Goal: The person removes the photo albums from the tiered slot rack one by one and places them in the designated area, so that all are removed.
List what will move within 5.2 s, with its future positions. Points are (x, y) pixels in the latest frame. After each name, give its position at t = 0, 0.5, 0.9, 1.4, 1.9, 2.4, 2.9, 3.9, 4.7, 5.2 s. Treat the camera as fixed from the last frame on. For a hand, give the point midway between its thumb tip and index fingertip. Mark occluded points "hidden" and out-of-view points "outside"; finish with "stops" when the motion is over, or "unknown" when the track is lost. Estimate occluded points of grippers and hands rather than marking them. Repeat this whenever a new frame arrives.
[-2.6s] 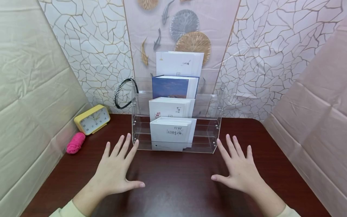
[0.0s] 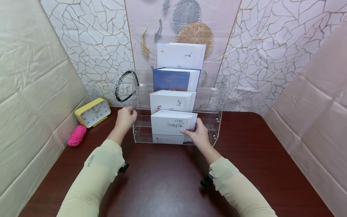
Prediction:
white photo album with black Chinese lettering: (172, 127) (165, 125) (164, 124) (166, 119) (169, 115) (171, 115) (183, 109) hidden (248, 132) (247, 133)
right hand: (189, 126) (183, 122) (180, 120) (183, 115) (187, 111) (189, 109) (203, 106) unknown

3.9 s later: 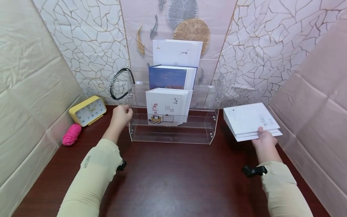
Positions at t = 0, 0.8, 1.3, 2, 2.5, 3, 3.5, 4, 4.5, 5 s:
white photo album with yellow and red cartoon: (168, 107) (168, 107) (168, 107) (168, 107) (168, 107) (168, 107) (169, 107) (160, 105) (155, 104) (158, 100)

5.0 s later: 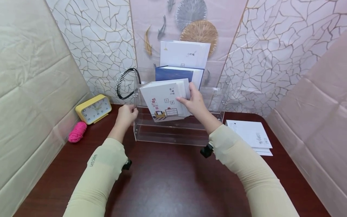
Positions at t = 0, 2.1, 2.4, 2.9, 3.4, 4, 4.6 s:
white photo album with yellow and red cartoon: (165, 101) (269, 168) stops
right hand: (184, 94) (277, 165) (277, 168) (278, 174) unknown

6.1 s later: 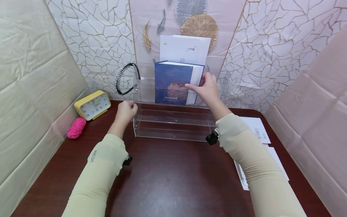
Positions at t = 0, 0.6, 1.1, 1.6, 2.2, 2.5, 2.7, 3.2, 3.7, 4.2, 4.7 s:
blue photo album with seaside cliff cover: (178, 84) (178, 84) (170, 79) (168, 72) (181, 59) (201, 64) (209, 87) (207, 158) (210, 165) stops
right hand: (197, 82) (194, 82) (188, 76) (186, 67) (203, 56) (224, 63) (230, 84) (221, 150) (225, 157) (224, 159) (225, 145)

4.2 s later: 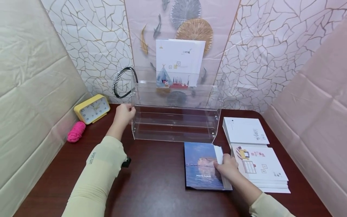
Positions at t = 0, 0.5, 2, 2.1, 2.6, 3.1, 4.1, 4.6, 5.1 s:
white photo album with teepee illustration: (179, 64) (179, 64) (178, 64) (177, 63) (171, 55) (176, 41) (166, 145) (158, 163) (157, 162)
right hand: (222, 159) (222, 145) (196, 61) (195, 58) (190, 47) (198, 36) (184, 136) (176, 152) (177, 151)

